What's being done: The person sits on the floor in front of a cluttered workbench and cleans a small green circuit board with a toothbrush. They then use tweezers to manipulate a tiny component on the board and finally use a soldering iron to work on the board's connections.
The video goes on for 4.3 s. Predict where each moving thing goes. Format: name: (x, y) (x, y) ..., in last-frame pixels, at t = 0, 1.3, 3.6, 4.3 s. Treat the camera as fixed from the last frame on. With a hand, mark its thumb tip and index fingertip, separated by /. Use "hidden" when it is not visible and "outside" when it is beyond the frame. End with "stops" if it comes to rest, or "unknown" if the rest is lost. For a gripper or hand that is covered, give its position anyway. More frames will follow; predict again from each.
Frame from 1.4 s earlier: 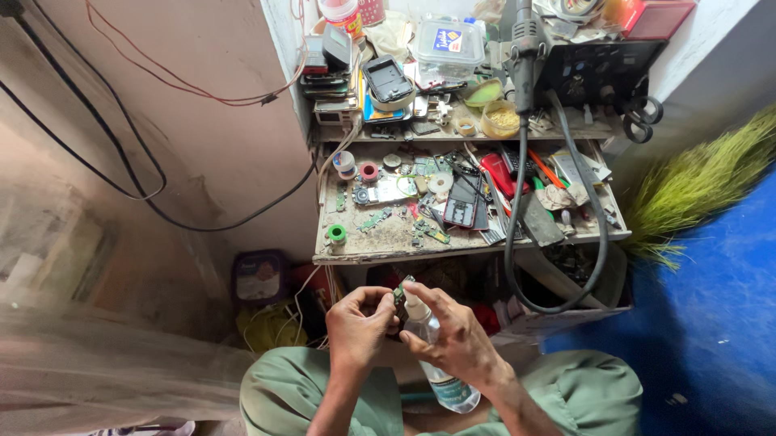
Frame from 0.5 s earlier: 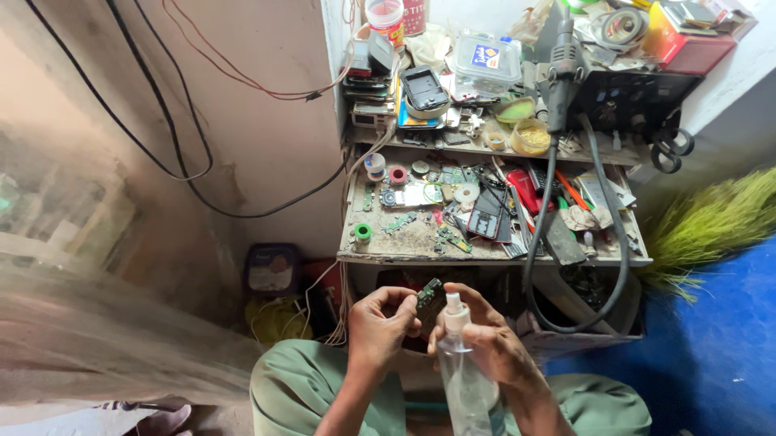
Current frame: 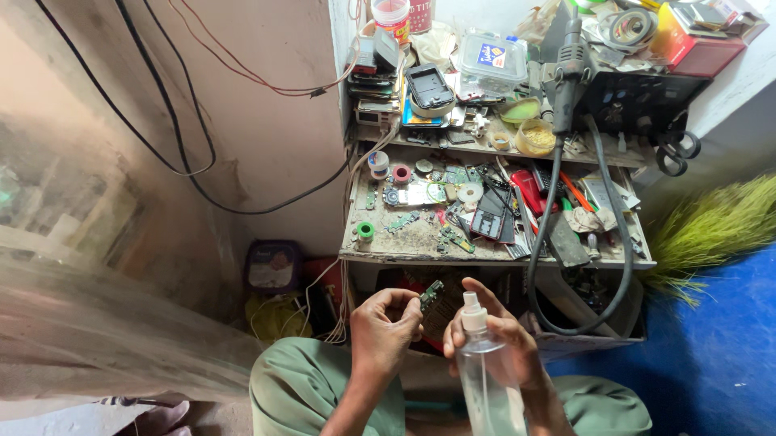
small green circuit board: (429, 296) (430, 314) (412, 330) (416, 326)
clear spray bottle: (489, 378) (467, 386) hidden hidden
left hand: (418, 299)/(420, 301) (422, 306)/(424, 306) (397, 331)/(400, 328) (404, 332)/(411, 324)
right hand: (496, 320)/(463, 279) (455, 321)/(437, 301) (529, 211)/(542, 215) (519, 201)/(536, 197)

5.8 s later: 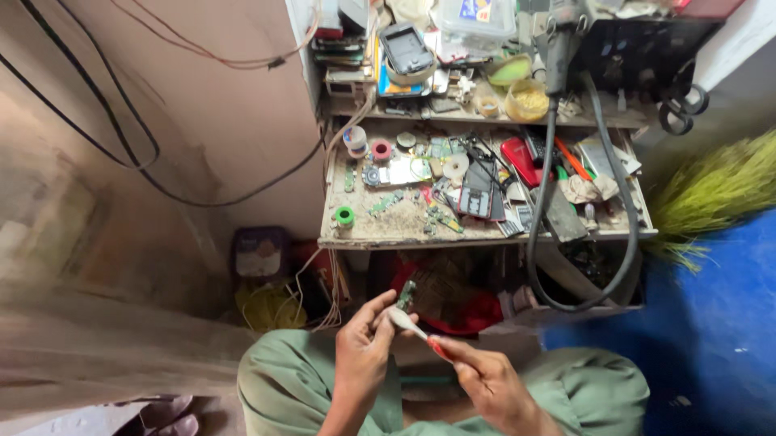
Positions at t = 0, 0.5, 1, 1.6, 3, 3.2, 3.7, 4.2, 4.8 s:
small green circuit board: (405, 297) (396, 299) (392, 292) (389, 294) (387, 287) (386, 294) (412, 316) (404, 317) (395, 297)
red and white toothbrush: (434, 345) (433, 351) (426, 352) (423, 338) (424, 333) (446, 364) (434, 278) (443, 289) (436, 339)
left hand: (393, 312)/(397, 292) (392, 323)/(393, 294) (393, 322)/(387, 291) (391, 320)/(387, 288) (390, 316)/(384, 285) (385, 316)/(378, 288) (407, 337)/(401, 307) (397, 322)/(406, 314) (389, 314)/(399, 305)
right hand: (458, 362)/(438, 340) (455, 369)/(434, 347) (447, 374)/(429, 345) (442, 361)/(429, 332) (444, 359)/(432, 334) (460, 384)/(448, 361) (426, 303)/(419, 304) (443, 309)/(431, 307) (439, 356)/(438, 334)

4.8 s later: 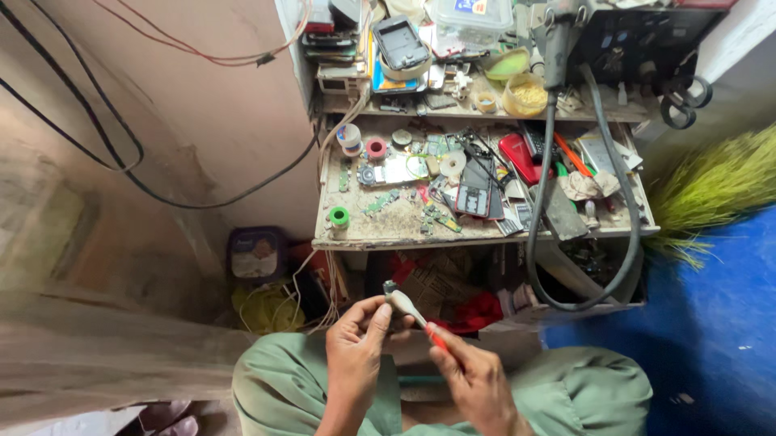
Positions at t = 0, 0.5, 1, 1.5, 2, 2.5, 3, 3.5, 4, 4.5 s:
small green circuit board: (390, 293) (389, 207) (397, 199) (389, 193) stops
red and white toothbrush: (434, 335) (538, 174) (515, 153) (493, 157) stops
metal tweezers: hidden hidden hidden hidden hidden hidden (540, 158) (458, 206) (431, 211) (431, 213)
left hand: (385, 310)/(395, 302) (385, 213)/(379, 211) (391, 206)/(385, 200) stops
right hand: (436, 353)/(436, 330) (536, 206)/(548, 168) (510, 180)/(518, 153) (511, 182)/(520, 171) (508, 185)/(520, 179) (508, 189)/(519, 184) (539, 163)/(542, 155) (441, 211)/(450, 205) (409, 208)/(411, 198) (408, 209)/(410, 200)

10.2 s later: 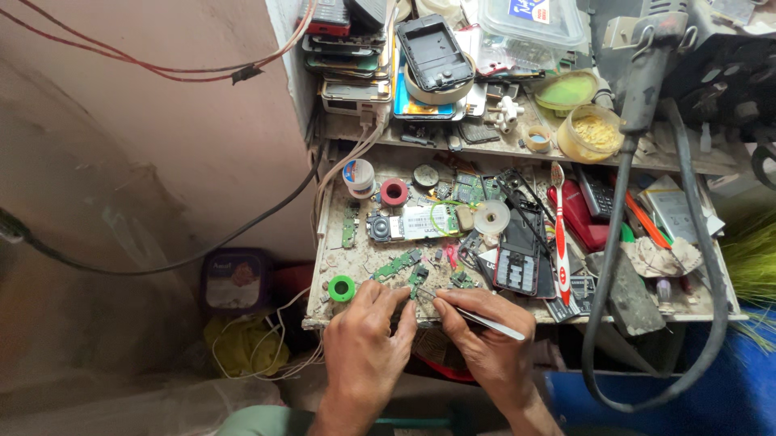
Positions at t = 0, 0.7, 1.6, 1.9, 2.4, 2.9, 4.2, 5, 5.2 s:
metal tweezers: (473, 315) (472, 317) (471, 317) (470, 316) (471, 316) (490, 307) (481, 315) (476, 317) (473, 316)
left hand: (413, 305)/(406, 290) (413, 306)/(406, 291) (411, 305)/(405, 291) (412, 305)/(405, 291) (412, 305)/(405, 291) (418, 321)/(416, 298) (422, 320)/(413, 302) stops
right hand: (442, 305)/(444, 291) (439, 307)/(441, 293) (439, 306)/(442, 292) (439, 305)/(441, 291) (441, 304)/(443, 290) (458, 306)/(461, 291) (450, 308)/(454, 294) stops

